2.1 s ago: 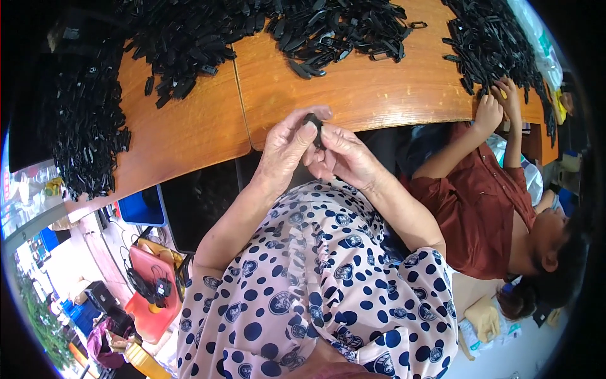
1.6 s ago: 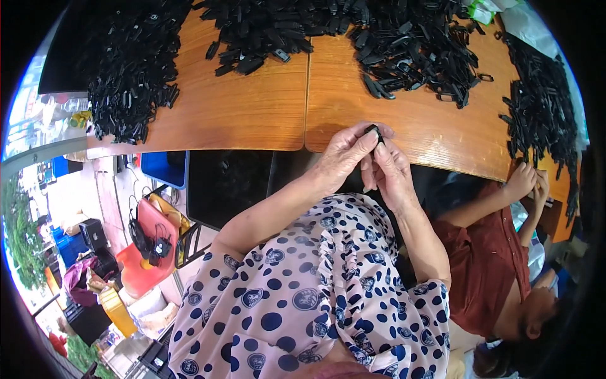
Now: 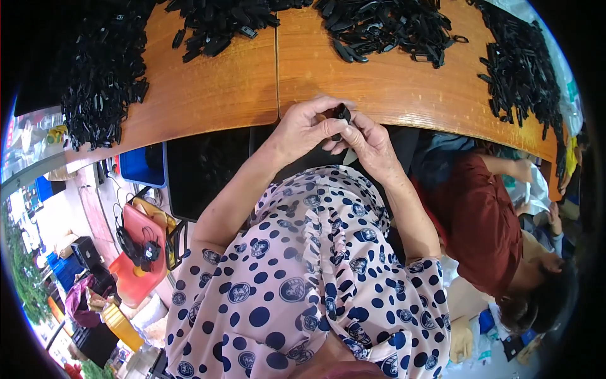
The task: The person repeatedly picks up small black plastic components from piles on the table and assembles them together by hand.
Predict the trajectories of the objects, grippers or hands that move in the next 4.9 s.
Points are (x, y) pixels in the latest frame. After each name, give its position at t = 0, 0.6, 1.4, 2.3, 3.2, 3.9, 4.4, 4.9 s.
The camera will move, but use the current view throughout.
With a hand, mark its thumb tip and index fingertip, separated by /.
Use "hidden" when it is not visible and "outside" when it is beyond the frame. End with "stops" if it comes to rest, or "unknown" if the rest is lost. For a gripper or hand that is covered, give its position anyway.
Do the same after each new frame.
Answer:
black plastic shell: (341, 113) (267, 130) hidden hidden hidden hidden hidden hidden
black plastic shell: hidden hidden hidden (345, 100) (345, 129) (353, 122) (260, 99) hidden
black plastic loop clip: hidden hidden (428, 42) (371, 109) (353, 131) (356, 131) hidden hidden
left hand: (341, 122)/(346, 106) (271, 131)/(276, 125) (227, 49)/(222, 39) (343, 113)/(346, 94) (341, 135)/(345, 121) (347, 120)/(355, 110) (265, 89)/(267, 84) (220, 44)/(213, 39)
right hand: (343, 126)/(332, 122) (354, 116)/(354, 105) (425, 45)/(424, 44) (383, 103)/(373, 92) (356, 129)/(356, 127) (372, 120)/(335, 131) (376, 69)/(372, 51) (379, 37)/(380, 23)

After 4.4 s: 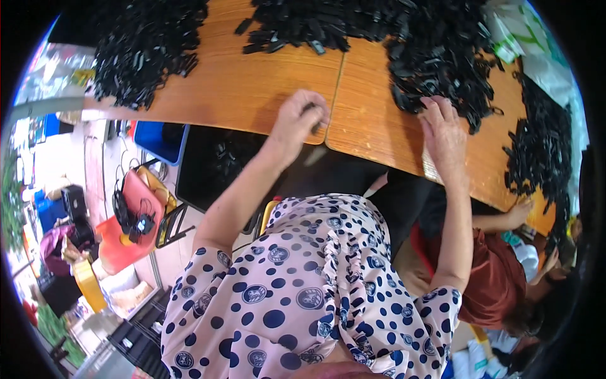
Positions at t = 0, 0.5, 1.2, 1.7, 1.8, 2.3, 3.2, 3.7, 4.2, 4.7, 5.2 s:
black plastic shell: hidden hidden (384, 134) (379, 143) (378, 147) (375, 172) hidden hidden hidden hidden hidden
black plastic loop clip: hidden (439, 85) (404, 138) (392, 147) (389, 152) (380, 175) hidden hidden hidden hidden hidden
black plastic shell: hidden hidden hidden hidden hidden hidden hidden hidden (275, 65) (375, 137) (375, 131)
black plastic loop clip: hidden hidden hidden hidden hidden hidden hidden hidden (451, 103) (413, 127) (398, 137)
left hand: (319, 107)/(322, 103) (283, 46)/(276, 39) (381, 147)/(381, 130) (375, 151)/(379, 136) (373, 155)/(379, 141) (368, 179)/(375, 165) (297, 169)/(299, 158) (245, 82)/(240, 76) (282, 69)/(279, 62) (363, 139)/(370, 130) (372, 142)/(376, 127)
right hand: (421, 119)/(423, 103) (430, 90)/(434, 77) (412, 143)/(416, 134) (400, 152)/(399, 140) (396, 157)/(394, 147) (384, 174)/(386, 174) (397, 148)/(402, 136) (470, 114)/(474, 107) (448, 106)/(452, 93) (412, 134)/(422, 129) (404, 143)/(399, 136)

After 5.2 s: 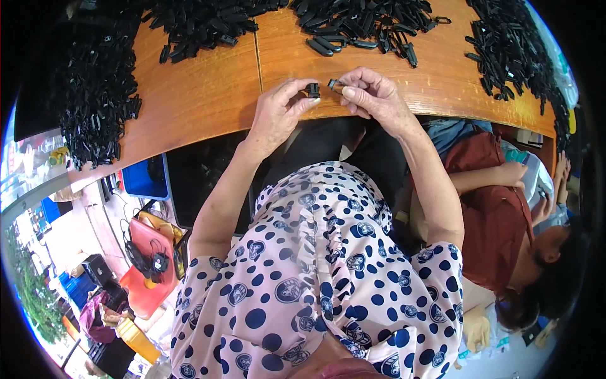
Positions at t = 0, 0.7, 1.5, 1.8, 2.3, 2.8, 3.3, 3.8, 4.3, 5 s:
black plastic shell: (312, 91) (322, 118) (339, 115) (314, 101) hidden hidden hidden hidden hidden hidden
black plastic loop clip: (337, 86) (332, 117) (343, 125) hidden hidden hidden hidden hidden hidden hidden
black plastic shell: hidden hidden hidden hidden hidden (219, 24) (316, 65) (338, 94) (333, 97) (329, 102)
black plastic loop clip: hidden hidden hidden hidden hidden (333, 22) (331, 71) (354, 71) (357, 78) (342, 103)
left hand: (314, 102)/(313, 87) (317, 125)/(322, 109) (332, 121)/(339, 109) (320, 105)/(330, 100) (213, 40)/(216, 28) (228, 18)/(224, 19) (307, 63)/(318, 45) (335, 94)/(333, 82) (337, 105)/(335, 89) (329, 113)/(331, 91)
right hand: (344, 90)/(339, 85) (338, 117)/(338, 117) (348, 112)/(319, 120) (332, 106)/(313, 121) (328, 54)/(330, 42) (334, 17)/(329, 14) (337, 66)/(327, 62) (365, 65)/(352, 60) (368, 74)/(356, 67) (350, 100)/(342, 97)

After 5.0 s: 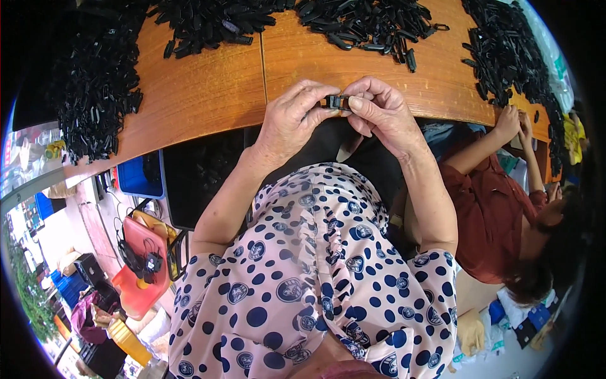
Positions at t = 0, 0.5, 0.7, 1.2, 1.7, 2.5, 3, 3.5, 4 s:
black plastic shell: (332, 101) (325, 124) (320, 130) (272, 139) hidden hidden hidden hidden hidden
black plastic loop clip: (345, 102) (334, 125) (327, 130) (277, 141) hidden hidden hidden hidden hidden
black plastic shell: hidden hidden hidden hidden hidden (269, 58) (314, 83) (320, 97) (321, 110)
black plastic loop clip: hidden hidden hidden hidden (407, 59) (365, 66) (328, 84) (329, 97) (329, 110)
left hand: (332, 112)/(335, 91) (321, 132)/(325, 115) (319, 138)/(319, 123) (277, 141)/(289, 132) (186, 160)/(177, 152) (269, 66)/(263, 52) (317, 96)/(312, 79) (318, 106)/(319, 88) (324, 118)/(321, 106)
right hand: (353, 100)/(345, 96) (336, 124)/(340, 124) (330, 127)/(330, 131) (281, 141)/(266, 145) (403, 68)/(412, 61) (360, 68)/(368, 63) (338, 83)/(336, 77) (335, 94)/(336, 92) (333, 105)/(334, 109)

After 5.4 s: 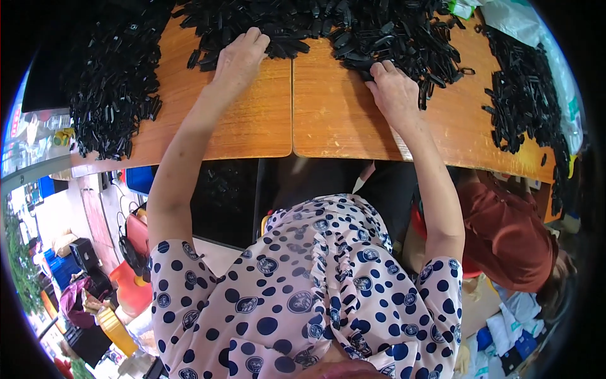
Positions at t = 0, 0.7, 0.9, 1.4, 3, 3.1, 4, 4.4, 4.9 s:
black plastic shell: hidden (355, 92) (361, 92) (352, 115) (338, 168) (334, 167) hidden hidden hidden
black plastic loop clip: hidden (392, 71) (391, 75) (379, 126) (346, 180) (341, 180) hidden hidden hidden
black plastic loop clip: hidden (369, 73) (370, 76) (346, 94) (346, 94) (346, 94) (346, 94) (342, 96) (356, 113)
left hand: (264, 53)/(263, 44) (356, 94)/(354, 83) (363, 95)/(362, 84) (351, 126)/(354, 111) (332, 173)/(336, 162) (328, 174)/(333, 163) (216, 140)/(212, 127) (250, 54)/(262, 46) (309, 98)/(318, 92)
right hand: (371, 83)/(379, 76) (390, 73)/(384, 74) (392, 74)/(383, 69) (388, 123)/(375, 110) (348, 167)/(335, 165) (346, 169)/(328, 170) (351, 110)/(347, 93) (355, 98)/(352, 86) (362, 118)/(357, 107)

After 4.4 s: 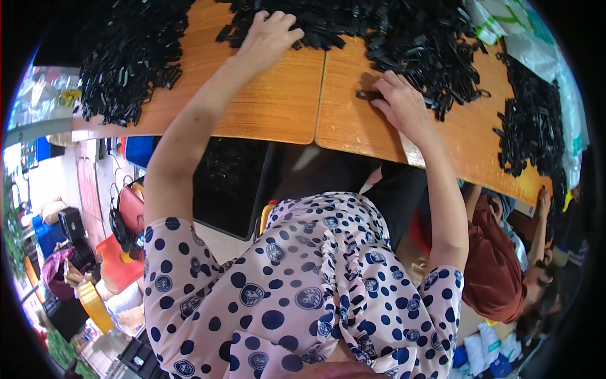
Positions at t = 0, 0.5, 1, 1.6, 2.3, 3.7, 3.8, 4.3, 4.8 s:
black plastic loop clip: (368, 95) (383, 113) (386, 135) (373, 157) (379, 148) hidden hidden hidden hidden
black plastic shell: hidden (339, 86) (368, 126) (365, 154) (377, 138) hidden hidden hidden hidden
black plastic shell: hidden hidden hidden hidden hidden (367, 86) (380, 100) (390, 111) (387, 126)
black plastic loop clip: hidden hidden hidden hidden hidden (395, 106) (396, 110) (402, 128) (402, 135)
black plastic shell: hidden hidden hidden hidden hidden (338, 103) (346, 122) (359, 138) (358, 130)
left hand: (283, 39)/(297, 33) (341, 90)/(349, 86) (365, 136)/(370, 120) (360, 160)/(367, 147) (383, 145)/(389, 138) (366, 80)/(374, 69) (376, 97)/(385, 82) (382, 110)/(374, 105) (384, 138)/(386, 121)
right hand: (381, 99)/(380, 87) (389, 119)/(384, 108) (392, 142)/(390, 129) (376, 156)/(377, 156) (388, 147)/(367, 154) (401, 110)/(396, 98) (401, 114)/(396, 102) (413, 127)/(404, 117) (413, 135)/(404, 128)

